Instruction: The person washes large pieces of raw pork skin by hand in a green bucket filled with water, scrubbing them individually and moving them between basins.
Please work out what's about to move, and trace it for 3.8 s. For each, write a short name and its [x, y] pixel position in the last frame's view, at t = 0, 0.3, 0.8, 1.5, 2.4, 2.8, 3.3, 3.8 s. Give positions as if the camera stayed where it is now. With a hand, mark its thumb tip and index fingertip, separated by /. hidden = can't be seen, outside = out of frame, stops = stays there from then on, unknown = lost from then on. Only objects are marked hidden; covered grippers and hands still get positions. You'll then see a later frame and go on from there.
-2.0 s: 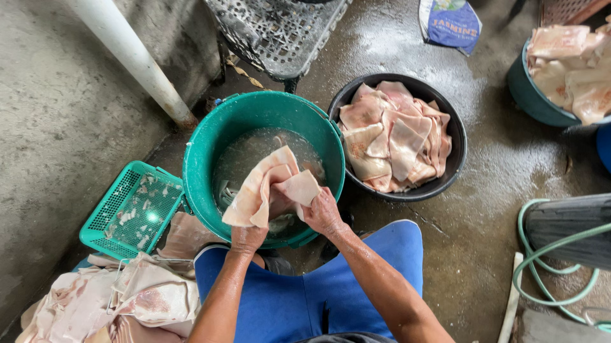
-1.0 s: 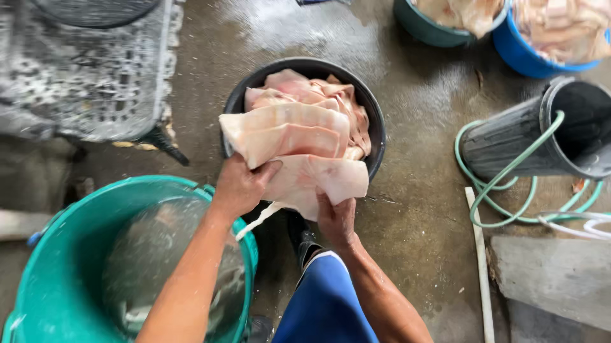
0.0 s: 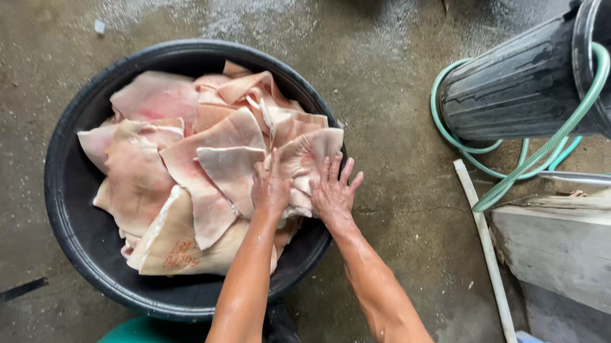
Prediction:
left hand: [290, 184]/[274, 150] [284, 209]/[272, 171] outside outside outside outside outside outside
right hand: [310, 184]/[327, 159] [308, 182]/[329, 158] outside outside outside outside outside outside/[103, 337]

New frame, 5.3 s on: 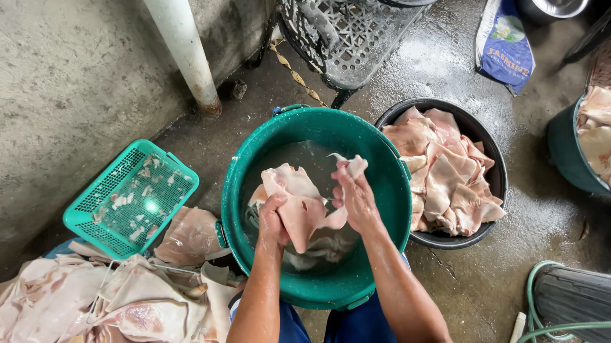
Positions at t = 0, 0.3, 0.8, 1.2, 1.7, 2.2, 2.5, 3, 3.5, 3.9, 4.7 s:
bunch of small pork skin pieces: [291, 200] [280, 197] [281, 198] [272, 193] [276, 196] [294, 191] [289, 188] [296, 180] [319, 179] [269, 178] [277, 175]
left hand: [283, 198]/[293, 182] [267, 199]/[271, 177] [268, 187]/[273, 184] [279, 192]/[278, 186] [271, 181]/[278, 175] [296, 190]/[292, 178] [287, 195]/[288, 179] [315, 195]/[300, 178] [338, 197]/[334, 186] [287, 187]/[274, 175] [295, 180]/[279, 169]
right hand: [342, 172]/[338, 167] [306, 212]/[309, 185] [316, 190]/[315, 187] [333, 218]/[334, 212] [340, 181]/[339, 165] [324, 217]/[332, 210] [343, 187]/[346, 161] [332, 149]/[336, 146] [298, 184]/[301, 177] [301, 187]/[299, 172] [318, 203]/[320, 201]

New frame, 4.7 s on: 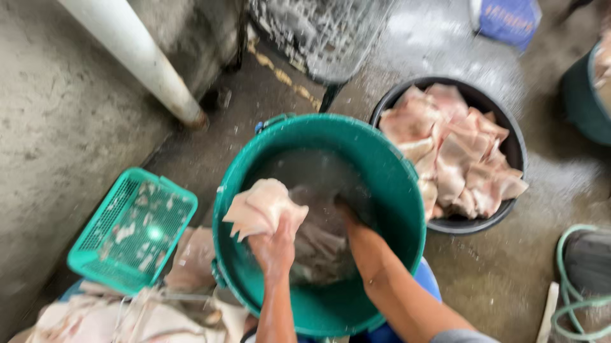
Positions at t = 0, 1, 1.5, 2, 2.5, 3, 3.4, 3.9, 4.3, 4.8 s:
bunch of small pork skin pieces: [264, 209] [291, 199] [277, 206] [271, 193] [276, 193] [290, 207] [334, 196] [319, 265] stops
left hand: [284, 212]/[266, 200] [303, 210]/[297, 207] [293, 210]/[282, 205] [289, 204]/[277, 193] [293, 210]/[285, 201] [301, 217]/[297, 210] [336, 227]/[337, 209] [317, 283]/[316, 270] [314, 279]/[310, 261] [314, 276]/[309, 256]
right hand: [319, 214]/[321, 210] [328, 263]/[327, 263] [313, 288]/[314, 287] [303, 224]/[302, 216] [303, 231]/[302, 223] [301, 215]/[299, 208] [345, 232]/[336, 204] [332, 300]/[334, 267] [326, 301]/[328, 264] [326, 302]/[327, 261]

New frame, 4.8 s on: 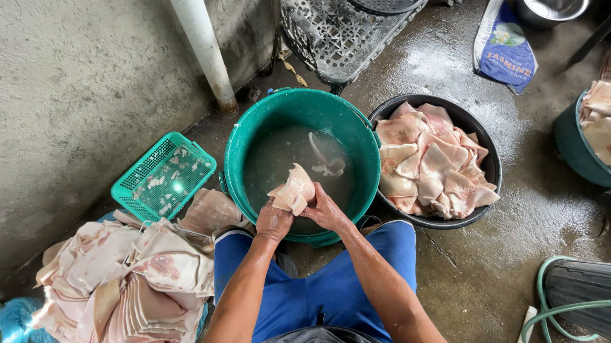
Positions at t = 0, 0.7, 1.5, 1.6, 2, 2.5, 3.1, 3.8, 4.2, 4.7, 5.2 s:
bunch of small pork skin pieces: [293, 191] [293, 192] [293, 192] [294, 192] [293, 191] [295, 190] [304, 168] [458, 133] [494, 161] [457, 190] [433, 198]
left hand: [293, 207]/[291, 190] [292, 207]/[290, 191] [293, 208]/[291, 193] [293, 208]/[291, 193] [294, 206]/[291, 191] [297, 202]/[293, 187] [307, 191]/[304, 174] [461, 153]/[468, 132] [494, 169]/[497, 155] [445, 181]/[445, 177] [459, 187]/[468, 171]
right hand: [294, 211]/[301, 187] [295, 213]/[301, 187] [295, 212]/[302, 188] [295, 212]/[302, 188] [295, 211]/[302, 188] [298, 209]/[303, 185] [309, 193]/[316, 166] [452, 161]/[476, 133] [488, 173]/[507, 163] [454, 189]/[462, 188] [458, 197]/[465, 198]

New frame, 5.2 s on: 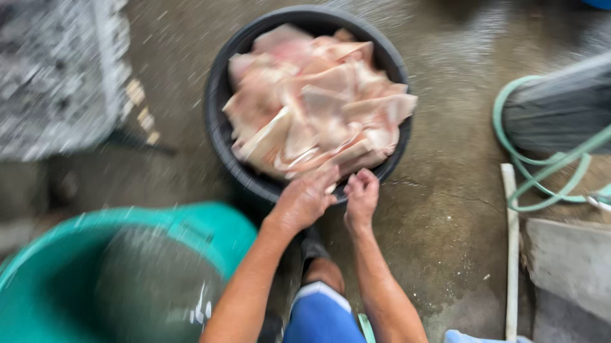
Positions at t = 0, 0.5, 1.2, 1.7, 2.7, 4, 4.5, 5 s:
bunch of large pork skin pieces: hidden hidden hidden hidden [170, 342] [176, 306] [166, 323] [168, 320]
left hand: [337, 199]/[337, 168] [142, 302]/[136, 292] [187, 275]/[168, 275] [172, 275]/[174, 282] outside [166, 321]/[156, 317] [162, 328]/[151, 320] [165, 321]/[156, 314]
right hand: [353, 176]/[361, 169] [137, 263]/[143, 241] [229, 235]/[238, 224] [230, 239]/[240, 229] [186, 269]/[196, 250] [188, 291]/[190, 277] [148, 304]/[133, 272] [180, 315]/[172, 314]

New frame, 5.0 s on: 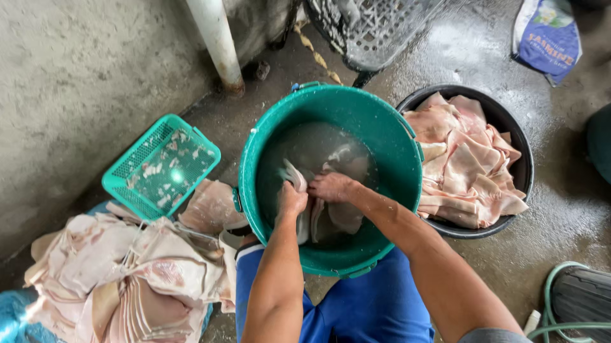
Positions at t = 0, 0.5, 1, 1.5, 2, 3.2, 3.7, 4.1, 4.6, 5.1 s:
bunch of large pork skin pieces: [304, 195] [310, 193] [323, 184] [319, 185] [309, 179] [313, 181] [316, 190] [313, 175] [318, 171] [326, 173]
left hand: [302, 195]/[292, 188] [307, 196]/[304, 188] [315, 180]/[306, 171] [304, 176]/[296, 176] [293, 171]/[285, 174] [303, 177]/[293, 172] [300, 182]/[290, 178] [300, 181]/[290, 179] [307, 174]/[302, 175] [332, 191]/[314, 179]
right hand: [319, 197]/[311, 193] [331, 208]/[328, 206] [345, 204]/[334, 201] [324, 196]/[334, 190] [312, 192]/[317, 187] [326, 186]/[324, 186] [368, 166]/[381, 147] [302, 192]/[310, 178] [307, 186]/[324, 170] [330, 179]/[341, 170]

